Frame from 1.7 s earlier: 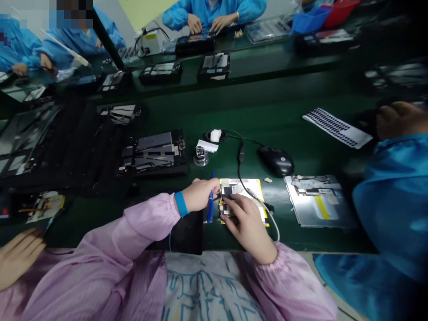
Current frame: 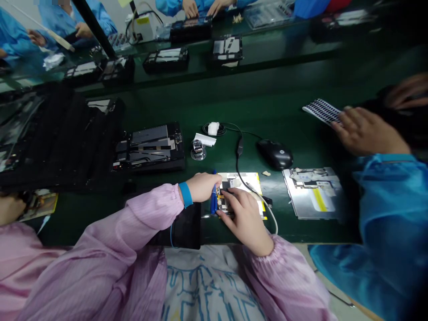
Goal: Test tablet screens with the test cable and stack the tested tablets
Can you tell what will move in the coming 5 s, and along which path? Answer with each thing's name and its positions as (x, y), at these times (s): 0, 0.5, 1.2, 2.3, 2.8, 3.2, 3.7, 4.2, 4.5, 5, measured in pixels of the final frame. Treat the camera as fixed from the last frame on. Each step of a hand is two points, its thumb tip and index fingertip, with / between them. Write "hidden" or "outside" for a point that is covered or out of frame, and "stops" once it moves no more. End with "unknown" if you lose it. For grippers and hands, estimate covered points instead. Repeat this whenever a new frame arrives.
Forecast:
black tablet screen: (173, 228) (173, 228) (173, 228) (173, 228) (173, 228) (173, 228) (173, 228) (159, 222) (159, 218) (163, 223)
blue pen: (214, 197) (213, 198) (217, 192) (212, 208) (215, 208) (215, 207) (111, 203) (95, 219) (99, 208) (105, 215)
clear protective film: hidden hidden hidden hidden hidden hidden (160, 217) (151, 225) (152, 221) (154, 227)
left hand: (214, 191)/(215, 191) (214, 192)/(216, 193) (224, 187)/(217, 184) (211, 200)/(215, 201) (213, 200)/(217, 197) (215, 200)/(217, 200) (123, 196)/(115, 198) (109, 207)/(105, 210) (113, 198)/(111, 204) (115, 202)/(112, 208)
right hand: (219, 209)/(221, 192) (219, 209)/(221, 192) (226, 208)/(225, 193) (230, 209)/(225, 199) (228, 210)/(223, 199) (229, 213)/(219, 196) (235, 196)/(227, 182) (229, 196)/(227, 184) (159, 269)/(146, 253) (151, 259)/(140, 244)

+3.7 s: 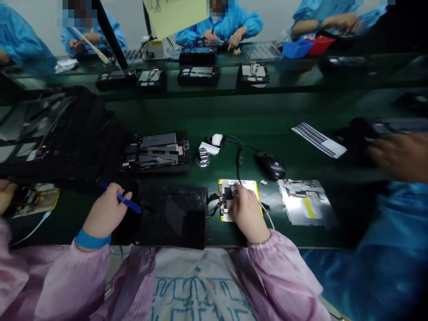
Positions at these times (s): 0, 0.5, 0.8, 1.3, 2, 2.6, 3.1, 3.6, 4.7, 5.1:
black tablet screen: (167, 216) (160, 223) (159, 220) (161, 225) (153, 233) (155, 230) (163, 227) stops
blue pen: (122, 199) (106, 214) (109, 204) (114, 211) (107, 217) stops
clear protective film: (167, 216) (160, 223) (159, 220) (161, 225) (155, 232) (167, 230) (239, 240) (204, 255) (166, 275) (209, 232)
left hand: (134, 193)/(125, 195) (121, 203)/(115, 206) (124, 195)/(120, 200) (126, 198)/(121, 204) (117, 200)/(118, 207) (113, 198)/(119, 205) (120, 200)/(117, 206) (123, 201)/(116, 207) stops
right hand: (238, 200)/(231, 186) (232, 199)/(231, 188) (169, 264)/(158, 247) (160, 255)/(150, 240) (136, 205)/(133, 198) (163, 226)/(166, 230) (236, 208)/(240, 211) (195, 244)/(191, 248) outside/(119, 316) (207, 206)/(200, 198)

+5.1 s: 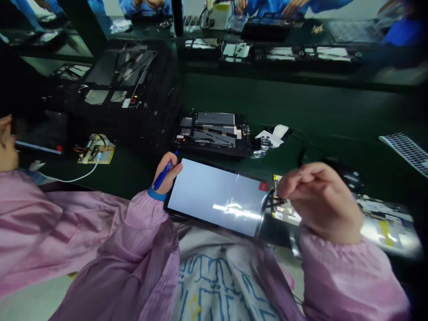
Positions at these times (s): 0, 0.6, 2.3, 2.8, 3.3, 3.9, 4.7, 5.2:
black tablet screen: (217, 198) (218, 199) hidden hidden (217, 198) (218, 197) (216, 195) (209, 193)
blue pen: (164, 173) (164, 173) hidden hidden (165, 170) (166, 170) (166, 167) (159, 164)
clear protective film: (271, 218) (286, 182) (217, 197) (217, 197) (217, 198) (218, 197) (216, 195) (209, 193)
white USB cable: (332, 230) (332, 230) (332, 230) (332, 230) (332, 230) (332, 230) (314, 250) (294, 208)
right hand: (320, 187)/(303, 177) (330, 113)/(299, 120) (259, 225)/(264, 197) (251, 226)/(264, 191) (243, 231)/(248, 203) (228, 230)/(225, 222) (307, 190)/(309, 185) (294, 206)/(291, 211)

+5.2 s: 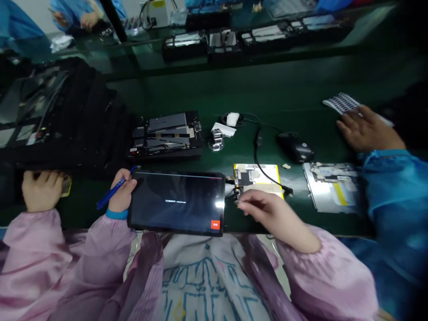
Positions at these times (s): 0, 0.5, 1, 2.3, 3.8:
white USB cable: (239, 204) (232, 205) (228, 205) (226, 212) (242, 195)
black adapter cable: (259, 167) (259, 167) (259, 167) (259, 167) (239, 166)
left hand: (90, 173)/(78, 180) (147, 176)/(134, 178) (145, 177)/(131, 179) (141, 181)/(130, 183) (143, 175)/(132, 178)
right hand: (240, 202)/(243, 206) (230, 203)/(230, 210) (226, 203)/(229, 212) (227, 214)/(222, 210) (231, 197)/(235, 198)

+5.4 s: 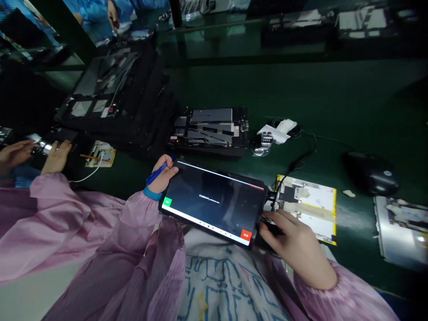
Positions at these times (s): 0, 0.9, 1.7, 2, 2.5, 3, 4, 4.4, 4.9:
black tablet screen: (212, 202) (211, 201) (208, 205) (209, 206) (210, 204) (211, 195) (203, 201) stops
clear protective film: (212, 202) (211, 201) (208, 205) (209, 206) (210, 204) (211, 195) (203, 201) stops
black adapter cable: (278, 187) (286, 187) stops
left hand: (180, 167)/(168, 167) (180, 168)/(168, 169) (178, 169)/(167, 172) (178, 169)/(168, 171) (177, 167)/(167, 170) (169, 168)/(165, 169) (171, 162)/(166, 169) stops
right hand: (263, 221)/(259, 218) (306, 179)/(313, 155) (217, 237)/(215, 219) (221, 235)/(215, 225) (245, 217)/(260, 190) (266, 203)/(264, 179) (263, 192)/(263, 177) stops

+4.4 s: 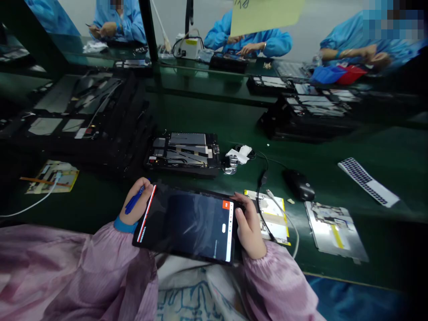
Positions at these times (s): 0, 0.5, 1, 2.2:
right hand: (236, 209)/(236, 195) (237, 208)/(235, 196) (237, 208)/(235, 195) (258, 210)/(265, 190)

